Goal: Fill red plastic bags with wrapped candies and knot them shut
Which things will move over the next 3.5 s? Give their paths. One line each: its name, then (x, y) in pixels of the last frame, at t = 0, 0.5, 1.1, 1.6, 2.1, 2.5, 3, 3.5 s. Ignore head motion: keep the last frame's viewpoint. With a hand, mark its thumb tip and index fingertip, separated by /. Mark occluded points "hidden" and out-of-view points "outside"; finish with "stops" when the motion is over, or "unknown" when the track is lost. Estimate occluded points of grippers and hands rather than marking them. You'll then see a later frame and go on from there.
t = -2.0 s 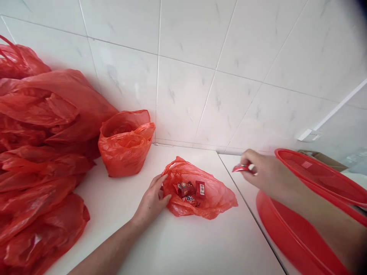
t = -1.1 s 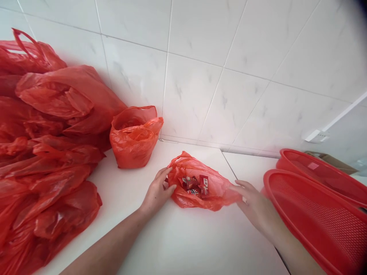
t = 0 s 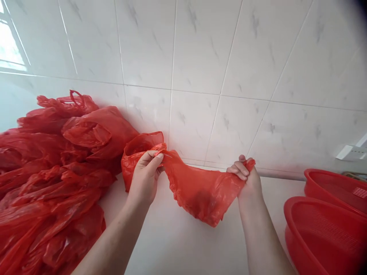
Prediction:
red plastic bag with candies: (204, 191) (201, 206) (202, 208) (201, 208) (202, 205) (203, 204) (203, 210) (195, 211)
left hand: (164, 155)/(161, 159) (204, 169)/(200, 171) (193, 178)/(197, 181) (190, 178)/(188, 180) (191, 186)/(195, 187) (185, 199)/(185, 207) (202, 225)/(201, 204) (185, 214)/(192, 202)
right hand: (246, 155)/(240, 159) (205, 179)/(200, 161) (203, 175)/(198, 177) (200, 184)/(195, 175) (205, 177)/(197, 173) (211, 176)/(210, 171) (217, 180)/(215, 182) (216, 184)/(215, 184)

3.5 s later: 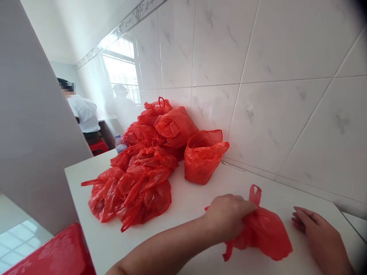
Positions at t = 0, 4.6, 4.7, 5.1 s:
red plastic bag with candies: (261, 229) (143, 147) stops
red bag of spare plastic bags: (204, 157) (211, 195) (208, 194) (201, 156)
red plastic bag: hidden (246, 187) (259, 188) (324, 195)
left hand: (246, 225)/(257, 217) (216, 200)/(233, 172) (210, 196)/(225, 173) (201, 161)/(201, 158)
right hand: (297, 210)/(295, 210) (234, 187)/(232, 184) unknown

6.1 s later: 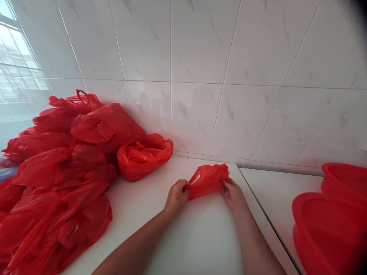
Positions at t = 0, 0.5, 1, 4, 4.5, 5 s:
red plastic bag: (208, 181) (193, 171) (193, 181) (200, 211) (202, 209) (200, 207)
left hand: (186, 192)/(191, 191) (193, 195)/(196, 193) (189, 192)/(185, 171) (178, 211)/(185, 200) (184, 212)/(187, 200) (174, 200)/(180, 194)
right hand: (220, 180)/(223, 179) (202, 187)/(200, 188) (196, 200)/(196, 200) (210, 218)/(205, 216) unknown

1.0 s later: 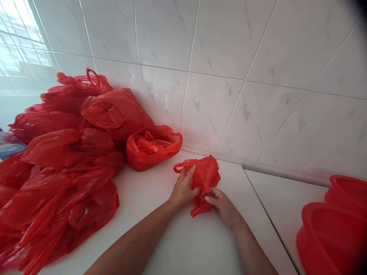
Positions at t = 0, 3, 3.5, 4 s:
red plastic bag: (202, 177) (208, 208) (209, 205) (208, 203)
left hand: (197, 188)/(194, 167) (186, 206)/(193, 195) (191, 206)/(193, 195) (183, 194)/(188, 189)
right hand: (206, 197)/(204, 196) (218, 215)/(212, 212) unknown

